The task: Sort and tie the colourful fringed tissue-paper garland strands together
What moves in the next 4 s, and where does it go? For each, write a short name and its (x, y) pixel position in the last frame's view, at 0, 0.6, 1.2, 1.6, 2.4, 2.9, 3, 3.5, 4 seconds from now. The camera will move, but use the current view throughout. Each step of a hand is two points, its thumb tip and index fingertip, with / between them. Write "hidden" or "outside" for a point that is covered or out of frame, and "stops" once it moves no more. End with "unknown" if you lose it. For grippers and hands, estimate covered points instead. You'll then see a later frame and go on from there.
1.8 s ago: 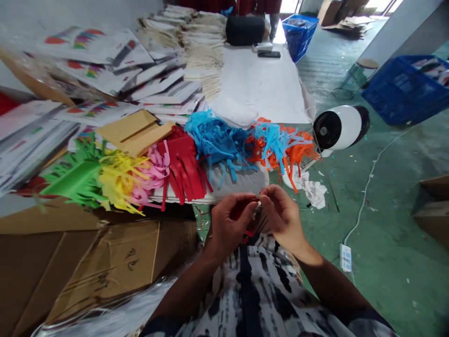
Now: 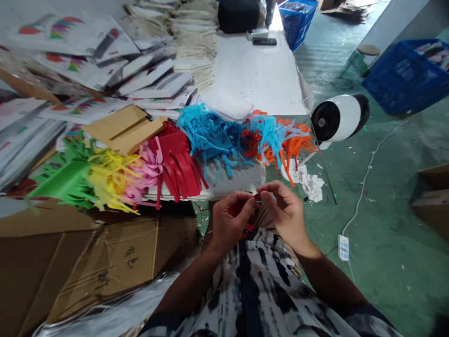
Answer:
red fringed tissue tassel: (247, 223) (247, 223) (250, 220) (251, 218) (252, 117) (251, 121) stops
red fringed tissue sheet: (176, 161) (176, 161) (176, 161) (176, 161) (176, 161) (176, 160) (174, 158) (129, 100) (256, 190)
left hand: (257, 199)/(256, 201) (255, 198)/(255, 200) (259, 203)/(261, 199) (254, 205)/(256, 212) (172, 148)/(172, 139) (171, 136)/(167, 135) (166, 131)/(165, 133) (81, 48)/(91, 61) (247, 220)/(264, 224)
right hand: (262, 193)/(259, 194) (260, 194)/(257, 192) (260, 197)/(261, 201) (267, 193)/(265, 193) (253, 148)/(250, 135) (264, 181)/(256, 176) (263, 183)/(255, 179) (264, 190)/(255, 184) (264, 198)/(266, 177)

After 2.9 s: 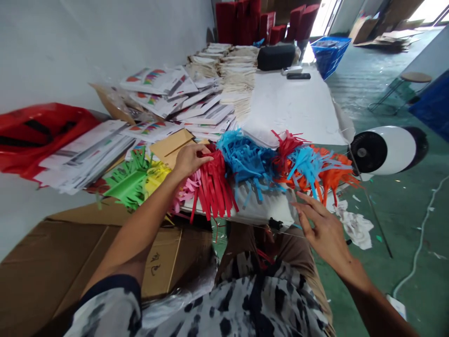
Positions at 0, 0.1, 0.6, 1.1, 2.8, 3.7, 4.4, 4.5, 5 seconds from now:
red fringed tissue sheet: (213, 178) (212, 176) (194, 132) (305, 229) (330, 245) (284, 222) (277, 217) (277, 216) (273, 212)
left hand: (212, 156)/(209, 155) (209, 153)/(208, 153) (173, 97)/(175, 104) (298, 264)/(321, 275) (295, 261)/(291, 263) (272, 237)/(283, 219) (266, 229)/(273, 221) (263, 226)/(269, 221) (259, 208)/(252, 216)
right hand: (301, 213)/(291, 205) (299, 216)/(290, 208) (301, 224)/(291, 215) (310, 238)/(321, 220) (399, 229)/(364, 200) (309, 222)/(296, 213) (292, 230)/(284, 223) (293, 227)/(287, 225) (290, 214)/(294, 218)

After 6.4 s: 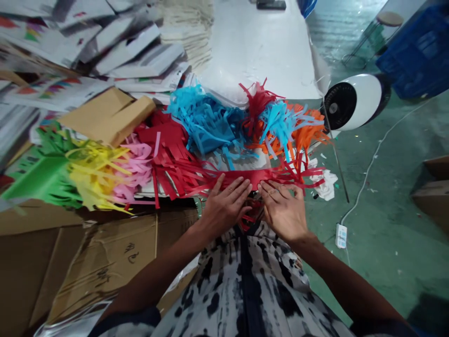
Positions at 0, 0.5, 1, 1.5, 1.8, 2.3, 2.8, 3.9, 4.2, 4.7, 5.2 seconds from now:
red fringed tissue sheet: (253, 179) (251, 179) (249, 185) (245, 185) (243, 184) (242, 183) (253, 184) (248, 184) (247, 182) stops
left hand: (248, 205)/(254, 188) (239, 205)/(240, 191) (240, 206)/(252, 198) (234, 193)/(235, 193) (228, 185)/(224, 188) (229, 182)/(223, 183) (234, 198)/(244, 189) (240, 190)/(244, 185) (237, 185)/(237, 186) (232, 179)/(226, 182) (221, 187)/(233, 184)
right hand: (264, 198)/(256, 188) (266, 196)/(257, 190) (265, 205)/(256, 193) (257, 190)/(257, 189) (256, 182)/(263, 185) (257, 179)/(263, 179) (273, 193)/(264, 185) (255, 187)/(251, 183) (255, 184)/(256, 183) (257, 178)/(263, 181) (267, 188)/(256, 183)

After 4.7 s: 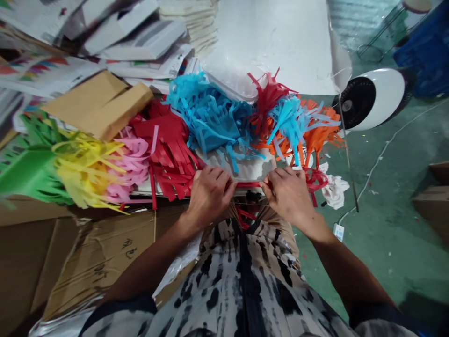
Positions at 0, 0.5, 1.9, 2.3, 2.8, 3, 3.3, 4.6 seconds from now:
red fringed tissue sheet: (248, 184) (250, 185) (249, 183) (253, 181) (255, 182) (256, 194) (252, 206) (238, 209)
left hand: (235, 182)/(229, 185) (224, 191)/(237, 189) (238, 181)/(235, 183) (243, 179)/(246, 178) (231, 189)/(246, 184) (234, 208)/(246, 197) (244, 215)/(249, 210) (219, 183)/(215, 177)
right hand: (263, 182)/(268, 185) (273, 193)/(261, 187) (263, 182)/(265, 185) (262, 182)/(262, 181) (275, 193)/(263, 186) (269, 206)/(264, 195) (261, 212)/(256, 206) (251, 212)/(246, 213)

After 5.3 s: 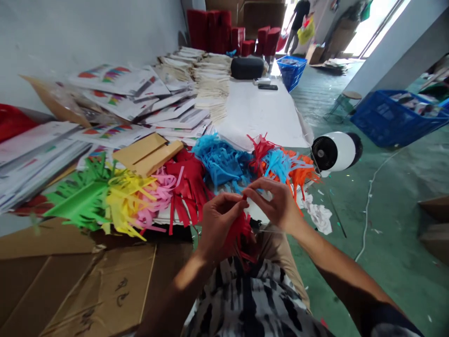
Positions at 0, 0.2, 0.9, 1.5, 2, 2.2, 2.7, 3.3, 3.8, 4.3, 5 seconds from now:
red fringed tissue sheet: (239, 229) (234, 227) (232, 225) (238, 235) (242, 245) (243, 245) (245, 250) (247, 248) (253, 248) (253, 200) (250, 147)
left hand: (248, 202)/(243, 203) (237, 198)/(233, 196) (235, 199)/(231, 201) (237, 209)/(234, 210) (245, 223)/(245, 225) (245, 224)/(245, 225) (251, 227)/(249, 227) (251, 228)/(245, 223) (256, 232)/(258, 236) (247, 225)/(245, 209) (185, 213)/(189, 208)
right hand: (247, 188)/(245, 190) (242, 145)/(240, 145) (240, 142)/(244, 142) (245, 173)/(240, 173) (253, 218)/(249, 210) (255, 219)/(251, 214) (254, 221)/(252, 221) (257, 223)/(257, 226) (263, 224)/(265, 230) (292, 177)/(279, 172) (229, 173)/(230, 168)

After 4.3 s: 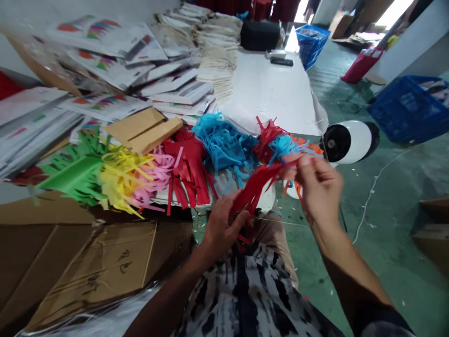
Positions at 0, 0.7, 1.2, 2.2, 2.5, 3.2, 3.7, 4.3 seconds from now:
red fringed tissue sheet: (254, 187) (256, 130) stops
yellow fringed tissue stack: (123, 177) (123, 177) (122, 164) (118, 178) (119, 171) (117, 173) (93, 165) (84, 159)
pink fringed tissue sheet: (156, 176) (156, 176) (141, 187) (151, 180) (150, 184) (152, 179) (147, 181) (138, 181)
left hand: (246, 212)/(246, 196) (181, 196)/(186, 191) (119, 175)/(122, 165) (92, 168)/(106, 165) (103, 176)/(109, 165) (99, 181)/(110, 160) (120, 175)/(127, 176) (100, 170)/(114, 163)
right hand: (303, 165)/(288, 159) (231, 157)/(232, 151) (146, 177)/(140, 173) (165, 168)/(161, 171) (161, 169)/(160, 169) (156, 157)/(156, 161) (154, 168)/(144, 165) (133, 166)/(131, 168)

